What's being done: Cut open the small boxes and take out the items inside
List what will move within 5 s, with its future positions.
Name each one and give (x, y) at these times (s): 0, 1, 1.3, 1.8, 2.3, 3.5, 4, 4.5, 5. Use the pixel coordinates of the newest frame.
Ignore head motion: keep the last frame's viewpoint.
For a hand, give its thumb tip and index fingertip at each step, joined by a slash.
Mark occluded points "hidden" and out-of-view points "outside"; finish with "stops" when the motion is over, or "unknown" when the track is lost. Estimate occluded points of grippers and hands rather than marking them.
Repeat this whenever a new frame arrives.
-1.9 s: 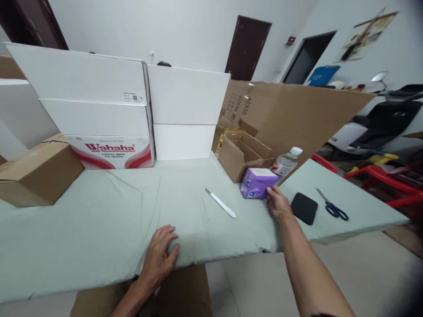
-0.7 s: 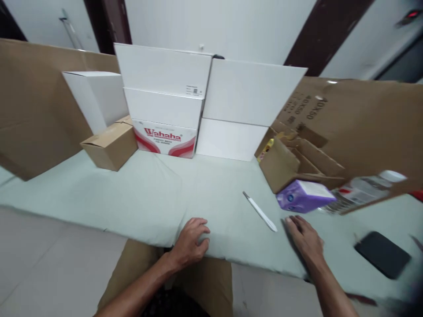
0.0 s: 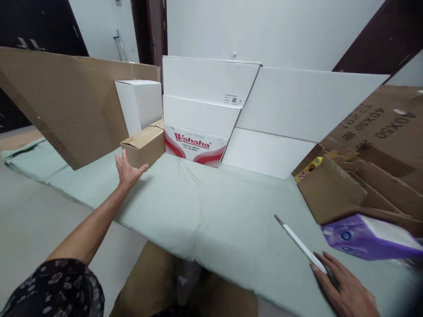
small taped cardboard box: (143, 147) (181, 187) (233, 217) (240, 226) (242, 225) (243, 227) (237, 225) stops
white utility knife: (301, 244) (301, 244) (301, 244) (301, 244) (305, 252) (342, 244) (263, 225) (240, 211) (244, 214)
left hand: (148, 166)/(126, 151) (161, 205)/(157, 173) (197, 220)/(206, 186) (209, 206)/(212, 182) (208, 212)/(209, 188) (207, 213)/(208, 189) (206, 211)/(212, 188) (207, 213)/(218, 194) (206, 213)/(217, 197)
right hand: (313, 263)/(309, 254) (313, 266)/(309, 255) (313, 267)/(309, 256) (312, 267)/(309, 256) (311, 266)/(308, 255) (337, 250)/(327, 249) (273, 234)/(259, 224) (251, 216)/(246, 219) (260, 219)/(258, 223)

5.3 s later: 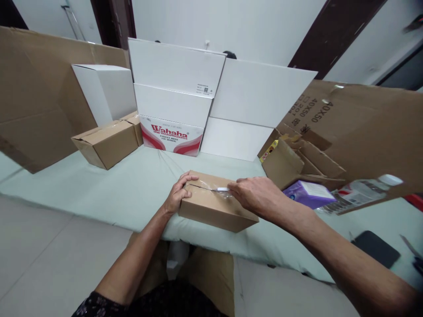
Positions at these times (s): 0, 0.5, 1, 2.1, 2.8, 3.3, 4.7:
white utility knife: (223, 189) (230, 192) (254, 198) (268, 220) (268, 220) hidden hidden
left hand: (188, 196)/(197, 179) (187, 195)/(196, 182) (187, 194)/(195, 181) (188, 189)/(187, 175) (193, 197)/(189, 182) (181, 198)/(192, 194) (189, 204)/(194, 203)
right hand: (236, 189)/(236, 196) (248, 193)/(245, 200) (263, 197)/(262, 201) (259, 210)/(253, 205) (251, 213)/(253, 202) (256, 220)/(253, 220) (248, 181)/(243, 184)

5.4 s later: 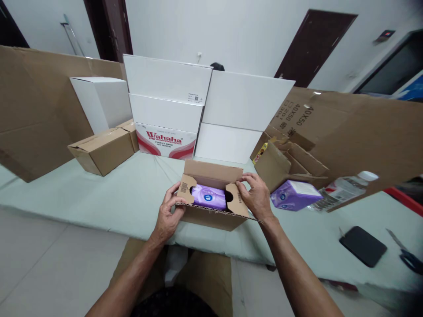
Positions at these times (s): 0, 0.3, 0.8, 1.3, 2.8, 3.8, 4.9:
left hand: (183, 204)/(187, 205) (183, 203)/(187, 205) (183, 204)/(187, 205) (183, 206)/(187, 204) (185, 203)/(184, 182) (195, 200)/(197, 198) (176, 187)/(172, 183)
right hand: (238, 181)/(237, 183) (237, 180)/(233, 175) (236, 189)/(233, 181) (237, 190)/(233, 185) (236, 192)/(234, 188) (227, 198)/(225, 191) (256, 198)/(255, 200)

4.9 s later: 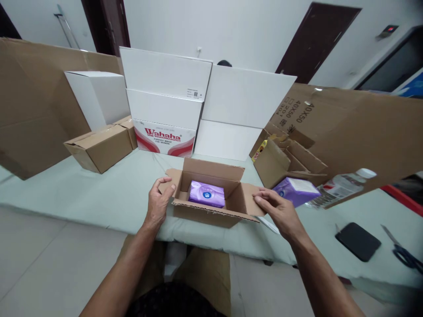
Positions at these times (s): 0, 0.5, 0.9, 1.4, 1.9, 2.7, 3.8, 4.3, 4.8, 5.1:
small taped cardboard box: (210, 198) (210, 198) (208, 199) (208, 198) (207, 199) (209, 202) (179, 183) stops
purple tissue pack: (207, 195) (207, 195) (207, 195) (206, 193) (206, 194) (207, 191) (226, 206) (232, 259) (244, 217) (246, 204)
left hand: (174, 185)/(170, 181) (171, 187)/(170, 181) (172, 188)/(174, 181) (183, 199)/(179, 180) (181, 199)/(179, 180) (182, 199)/(181, 180) (195, 214)/(182, 180) (176, 240)/(190, 188) (205, 226)/(190, 178) (203, 217)/(190, 179)
right hand: (255, 196)/(253, 198) (253, 197)/(250, 198) (238, 196)/(235, 197) (214, 201)/(203, 178) (214, 204)/(206, 187) (216, 194)/(214, 178) (253, 214)/(257, 187) (244, 265)/(295, 274) (243, 246)/(286, 217) (251, 232)/(289, 206)

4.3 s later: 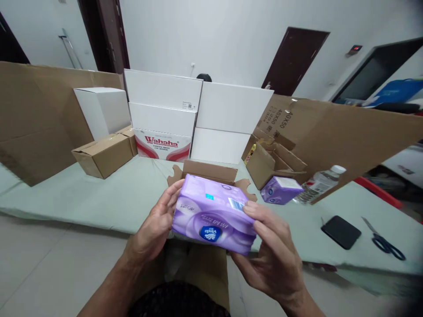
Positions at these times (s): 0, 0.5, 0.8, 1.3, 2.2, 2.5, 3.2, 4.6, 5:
purple tissue pack: (215, 214) (224, 193) (226, 185) (225, 183) (224, 185) (214, 192) (231, 214) (335, 265) (277, 233)
left hand: (178, 215)/(188, 182) (199, 207)/(187, 174) (199, 203)/(188, 175) (195, 206)/(188, 181) (190, 205)/(187, 180) (184, 202)/(179, 185) (205, 225)/(192, 206) (185, 219)/(181, 219) (179, 208)/(168, 196)
right hand: (232, 239)/(256, 222) (231, 226)/(260, 197) (237, 215)/(262, 190) (240, 212)/(262, 189) (235, 217)/(266, 200) (232, 225)/(250, 211) (244, 245)/(253, 213) (349, 283)/(347, 268) (296, 244)/(289, 234)

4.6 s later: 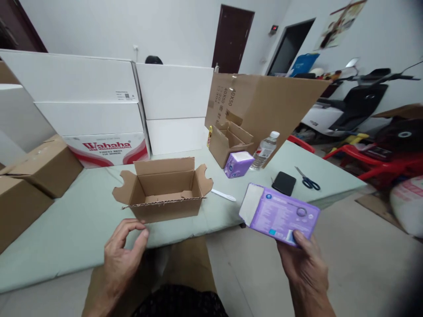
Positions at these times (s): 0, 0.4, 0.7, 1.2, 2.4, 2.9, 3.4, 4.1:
purple tissue pack: (239, 164) (239, 164) (239, 164) (221, 143) (222, 128) stops
small taped cardboard box: (165, 192) (165, 192) (163, 193) (166, 193) (168, 190) (273, 147) (251, 144) (230, 141)
purple tissue pack: (280, 215) (238, 204) (264, 188) (233, 156) (212, 166) (212, 166) (212, 166) (206, 168)
open empty cardboard box: (229, 144) (229, 144) (229, 144) (217, 127) (219, 115) stops
left hand: (145, 229)/(142, 230) (142, 217)/(129, 205) (147, 218)/(135, 207) (151, 214)/(141, 215) (147, 216)/(142, 230) (232, 149)/(234, 134) (201, 173)/(203, 163) (198, 184)/(192, 169)
right hand: (290, 227)/(288, 213) (252, 209)/(247, 201) (268, 192)/(282, 188) (231, 159)/(242, 154) (210, 196)/(202, 177) unknown

